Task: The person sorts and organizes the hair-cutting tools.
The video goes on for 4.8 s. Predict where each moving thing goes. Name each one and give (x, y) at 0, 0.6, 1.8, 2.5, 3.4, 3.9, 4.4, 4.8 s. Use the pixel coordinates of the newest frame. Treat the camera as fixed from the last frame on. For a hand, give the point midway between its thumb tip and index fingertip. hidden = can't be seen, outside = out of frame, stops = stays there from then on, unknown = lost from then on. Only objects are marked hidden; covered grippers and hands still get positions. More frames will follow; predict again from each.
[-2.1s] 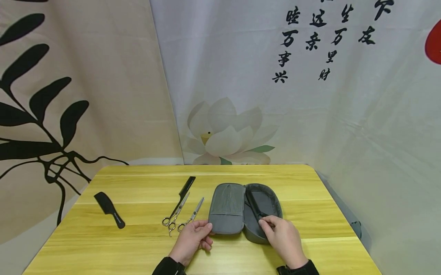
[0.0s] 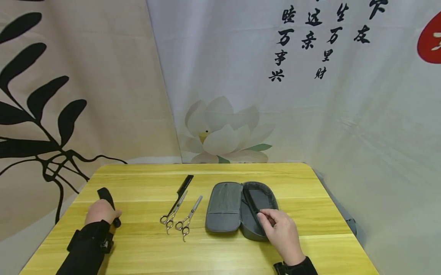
wide black handled comb: (109, 205) (118, 200) (181, 188) (207, 216) (217, 216) stops
left hand: (113, 214) (116, 214) (183, 202) (220, 221) (218, 220) (211, 215) (209, 211) (208, 209)
right hand: (256, 214) (254, 216) (252, 217) (240, 224) (235, 229) (235, 229) (235, 227) (233, 232)

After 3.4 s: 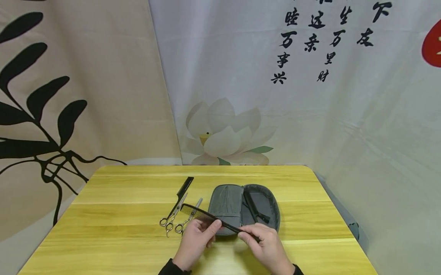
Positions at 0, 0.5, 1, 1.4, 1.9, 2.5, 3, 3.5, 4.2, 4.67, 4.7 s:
wide black handled comb: (218, 220) (218, 219) (218, 218) (218, 219) (216, 221) (236, 201) (260, 190) (260, 195) (255, 201) (256, 205) (257, 205)
left hand: (219, 223) (212, 218) (210, 214) (209, 212) (209, 214) (205, 212) (202, 215) (208, 224) stops
right hand: (236, 233) (236, 233) (236, 231) (234, 235) (236, 237) (245, 227) (259, 213) (262, 209) (259, 213) stops

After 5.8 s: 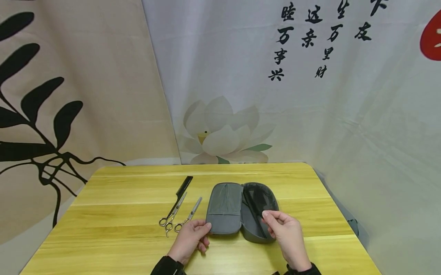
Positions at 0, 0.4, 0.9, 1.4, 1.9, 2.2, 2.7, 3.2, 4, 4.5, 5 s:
right hand: (259, 212) (251, 223) (258, 222) (258, 225) (259, 225) (262, 226) (260, 226) (260, 228) (256, 229) (256, 230) (260, 232)

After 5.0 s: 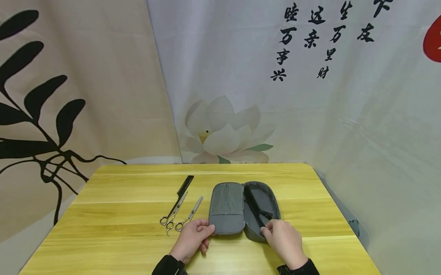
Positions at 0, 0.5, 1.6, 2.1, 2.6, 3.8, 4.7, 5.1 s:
wide black handled comb: (255, 209) (263, 206) (260, 209) (263, 209) stops
right hand: (261, 232) (269, 216) (253, 223) (255, 225) (248, 230) (257, 240) (262, 237) (261, 241)

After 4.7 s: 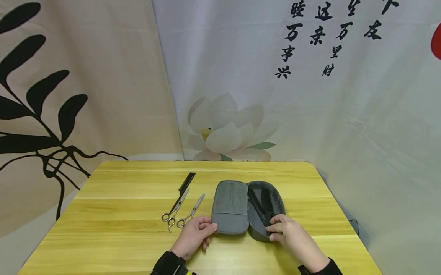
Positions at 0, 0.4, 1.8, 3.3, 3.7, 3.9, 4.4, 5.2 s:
thin black tail comb: (182, 190) (182, 190) (182, 190) (175, 192) (173, 191) (169, 178) (212, 207) (215, 213)
left hand: (214, 223) (215, 224) (198, 212) (167, 203) (165, 197) (168, 186) (220, 214) (213, 213)
right hand: (264, 235) (263, 239) (246, 226) (245, 228) (245, 228) (244, 228) (235, 233) (234, 239)

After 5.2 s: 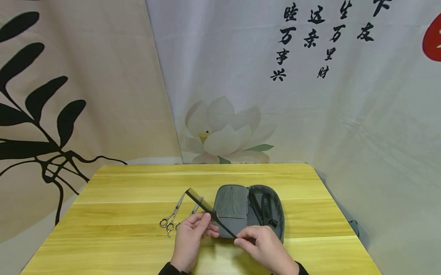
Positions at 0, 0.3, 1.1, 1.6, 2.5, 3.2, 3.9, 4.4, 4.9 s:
thin black tail comb: (213, 215) (213, 216) (224, 209) (265, 203) (266, 212) (261, 213) stops
left hand: (211, 215) (209, 215) (209, 215) (208, 219) (212, 224) (213, 225) (213, 224) (212, 223) (192, 214)
right hand: (232, 241) (231, 243) (240, 239) (275, 234) (278, 238) (264, 240) (264, 239) (264, 229) (258, 229)

